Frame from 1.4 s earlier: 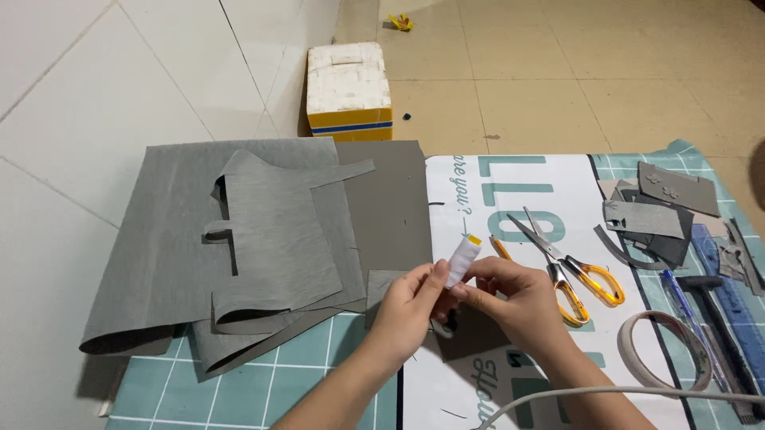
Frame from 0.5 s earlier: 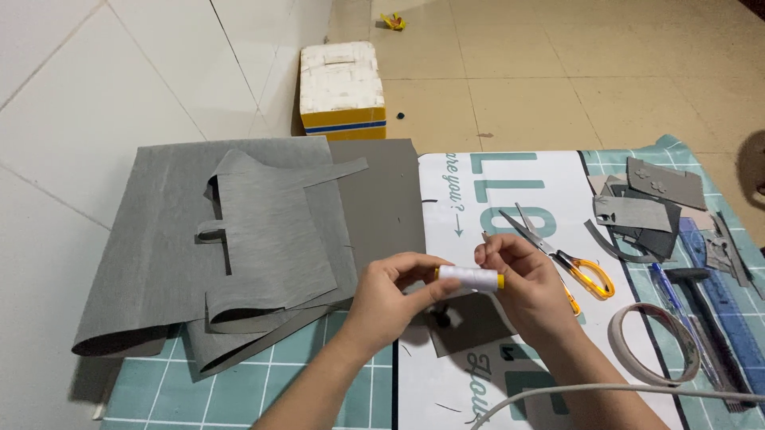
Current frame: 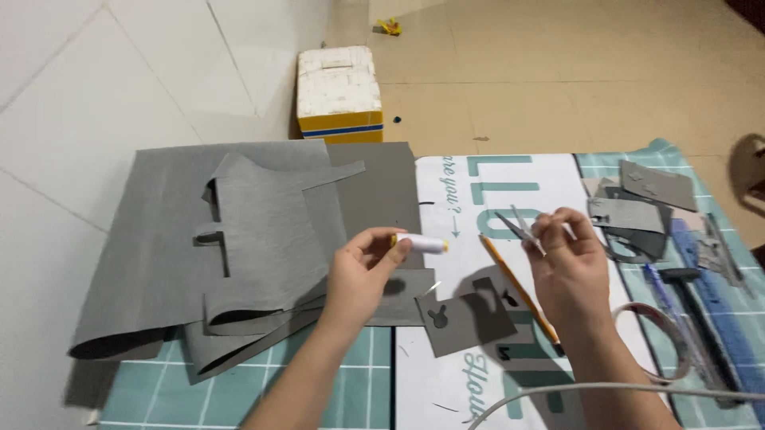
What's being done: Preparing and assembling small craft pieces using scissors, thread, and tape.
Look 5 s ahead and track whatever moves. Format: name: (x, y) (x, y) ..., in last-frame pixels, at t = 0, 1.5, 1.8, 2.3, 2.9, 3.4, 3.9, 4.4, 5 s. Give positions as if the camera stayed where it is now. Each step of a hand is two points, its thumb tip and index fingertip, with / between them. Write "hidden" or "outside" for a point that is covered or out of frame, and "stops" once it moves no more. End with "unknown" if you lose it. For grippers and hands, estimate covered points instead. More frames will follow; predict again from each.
sewing needle with white thread: (433, 288) hidden hidden hidden (459, 277) (452, 272) (451, 266) (462, 272) (467, 279)
left hand: (410, 243)/(405, 236) (429, 280)/(426, 279) (444, 278)/(439, 275) (437, 267)/(441, 262) (453, 281)/(456, 271) (448, 280)/(448, 276) (448, 277)/(449, 277) (459, 282)/(466, 282) (462, 290)/(467, 285)
right hand: (548, 223)/(556, 221) (453, 291)/(452, 276) (458, 289)/(456, 287) (453, 295)/(450, 241) (452, 312)/(460, 220) (450, 310)/(448, 234) (462, 279)/(464, 277) (473, 280)/(475, 272) (471, 288)/(479, 288)

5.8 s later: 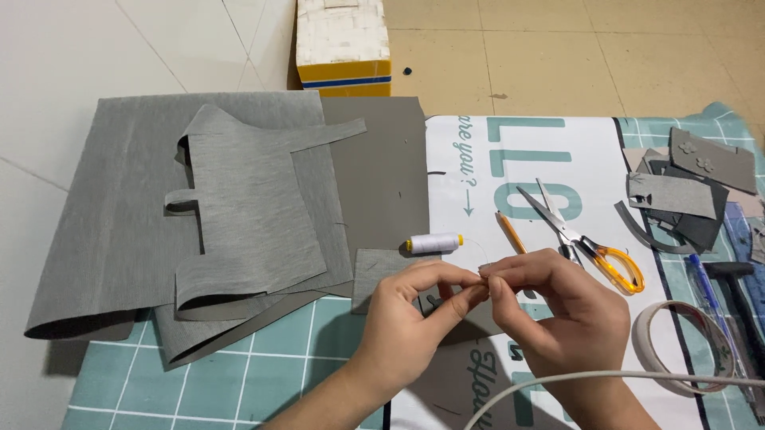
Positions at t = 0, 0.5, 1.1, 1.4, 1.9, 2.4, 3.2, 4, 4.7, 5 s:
white thread spool with yellow ends: (434, 244) (434, 244) (434, 244) (430, 257) (432, 256) (444, 238) (476, 256) (482, 257) (506, 233) (489, 223)
sewing needle with white thread: (485, 281) (480, 275) (458, 271) hidden hidden hidden hidden hidden hidden hidden
left hand: (480, 298)/(483, 292) (481, 293)/(483, 291) (459, 270)/(452, 280) (365, 212)/(379, 209) (363, 209)/(369, 218) (438, 258)/(432, 240) (386, 225)/(396, 232) (400, 249)/(436, 221) (413, 235)/(422, 229) (387, 227)/(390, 233)
right hand: (490, 290)/(500, 289) (488, 284)/(481, 273) (463, 282)/(450, 281) (455, 311)/(452, 317) (464, 267)/(467, 251) (458, 256)/(456, 242) (496, 255)/(485, 245) (515, 256)/(495, 234) (541, 227)/(524, 220) (502, 227)/(505, 214)

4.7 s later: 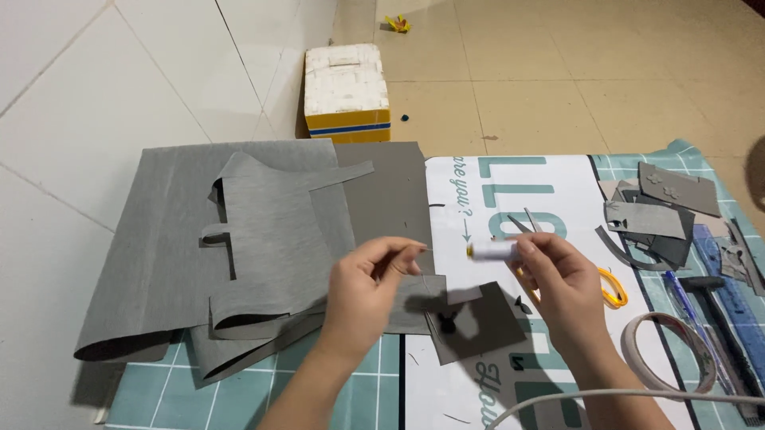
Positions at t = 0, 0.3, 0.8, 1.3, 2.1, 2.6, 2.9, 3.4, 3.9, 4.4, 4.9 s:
white thread spool with yellow ends: (496, 251) (482, 243) (497, 232) (467, 289) (468, 251) (468, 251) (468, 251) (468, 251) (468, 251) (468, 251) (470, 239)
orange-handled scissors: (604, 281) (604, 281) (604, 281) (604, 281) (604, 281) (568, 271) (599, 280) (513, 304) (515, 309) (567, 252) (567, 249)
left hand: (417, 254)/(424, 250) (393, 249)/(395, 254) (344, 246)/(347, 251) (446, 304)/(450, 303) (412, 280)/(414, 286) (414, 280)/(414, 285) (413, 288)/(410, 293) (419, 289)/(417, 296) (418, 288)/(413, 293) (417, 285)/(415, 291) (411, 283)/(411, 291)
right hand: (526, 246)/(512, 241) (493, 247)/(495, 236) (506, 242)/(503, 229) (488, 288)/(473, 275) (543, 278)/(568, 256) (570, 301)/(599, 305) (601, 307)/(598, 321) (515, 309)/(535, 352) (513, 325)/(543, 357) (554, 271)/(588, 290) (459, 250)/(465, 244)

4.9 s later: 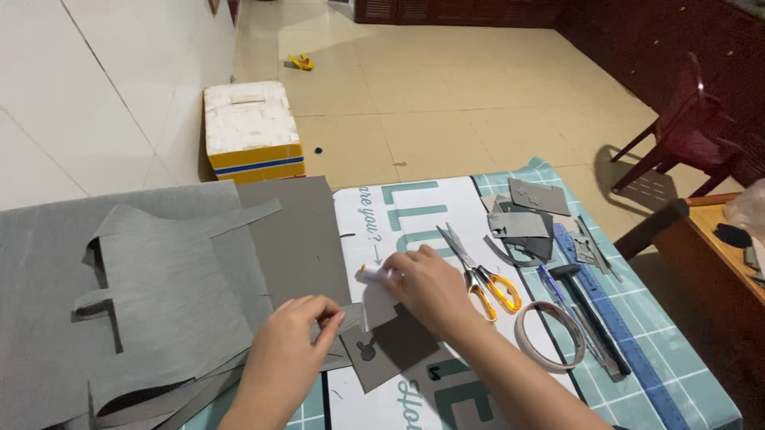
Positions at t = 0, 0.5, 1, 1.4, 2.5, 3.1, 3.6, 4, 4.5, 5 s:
white thread spool with yellow ends: (380, 276) (573, 237) (572, 254) stops
left hand: (336, 321)/(337, 329) (339, 321)/(343, 327) (350, 312)/(350, 310) (362, 323)/(364, 323) (361, 359)/(377, 267) (369, 324)/(371, 318) (369, 331)/(367, 341) (366, 321)/(370, 322) (371, 335)/(372, 336) (365, 316)/(390, 331)
right hand: (385, 277)/(391, 271) (574, 239)/(588, 247) (378, 324)/(365, 333) (398, 275)/(382, 273) (373, 321)/(367, 319) (372, 327)/(369, 332) (372, 344)/(374, 343) (377, 339)/(383, 314) (376, 342)/(375, 333) (416, 287)/(415, 297)

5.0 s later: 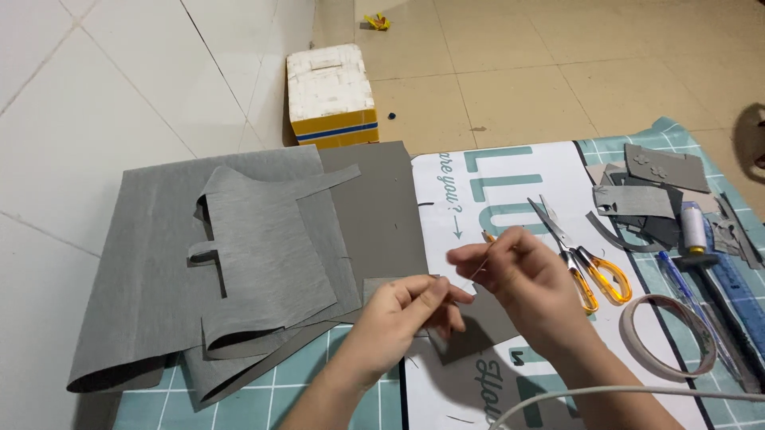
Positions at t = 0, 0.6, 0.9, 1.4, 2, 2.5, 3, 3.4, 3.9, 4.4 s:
sewing needle with white thread: hidden hidden hidden (462, 293) hidden hidden (307, 268) stops
left hand: (443, 283)/(468, 300) (448, 312)/(439, 293) (451, 308)/(447, 303) (448, 294)/(444, 299) (397, 279)/(397, 284) (359, 274)/(359, 279) (442, 291)/(472, 277) (446, 292)/(451, 300) (435, 287)/(437, 289) (439, 289)/(439, 289)
right hand: (499, 257)/(497, 267) (570, 218)/(583, 217) (577, 223)/(591, 223) (625, 204)/(634, 215) (736, 207)/(738, 205) (719, 211)/(729, 205) (443, 317)/(458, 323) (456, 292)/(462, 295) (458, 282)/(459, 276) (450, 298)/(453, 298)

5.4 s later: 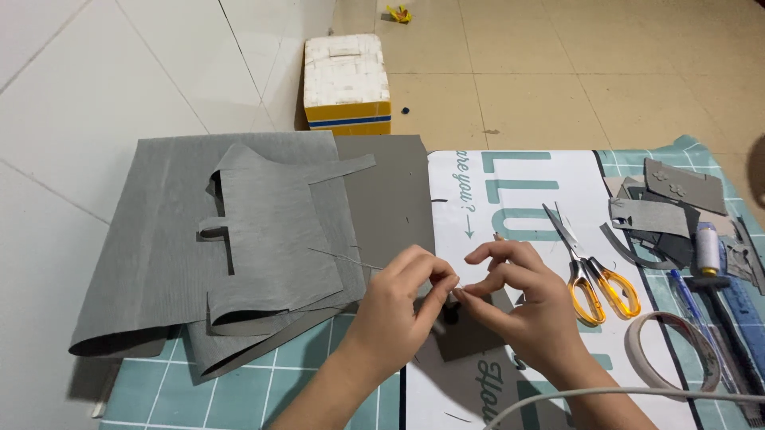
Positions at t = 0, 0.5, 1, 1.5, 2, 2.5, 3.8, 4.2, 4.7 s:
gray piece with bunny cutout: (470, 331) (470, 331) (470, 331) (470, 331) (470, 331) (470, 331) (485, 329) (477, 297) (483, 296)
left hand: (449, 285)/(453, 283) (448, 280)/(452, 282) (432, 267)/(433, 272) (500, 334)/(506, 335) (512, 370)/(513, 370) (430, 287)/(429, 286) (442, 317)/(453, 303) (456, 299)/(445, 252) (464, 303)/(457, 286)
right hand: (460, 304)/(473, 309) (490, 278)/(500, 264) (496, 276)/(496, 264) (495, 256)/(433, 284) (659, 213)/(649, 215) outside (495, 279)/(511, 270) (487, 291)/(535, 276) (492, 286)/(551, 259)

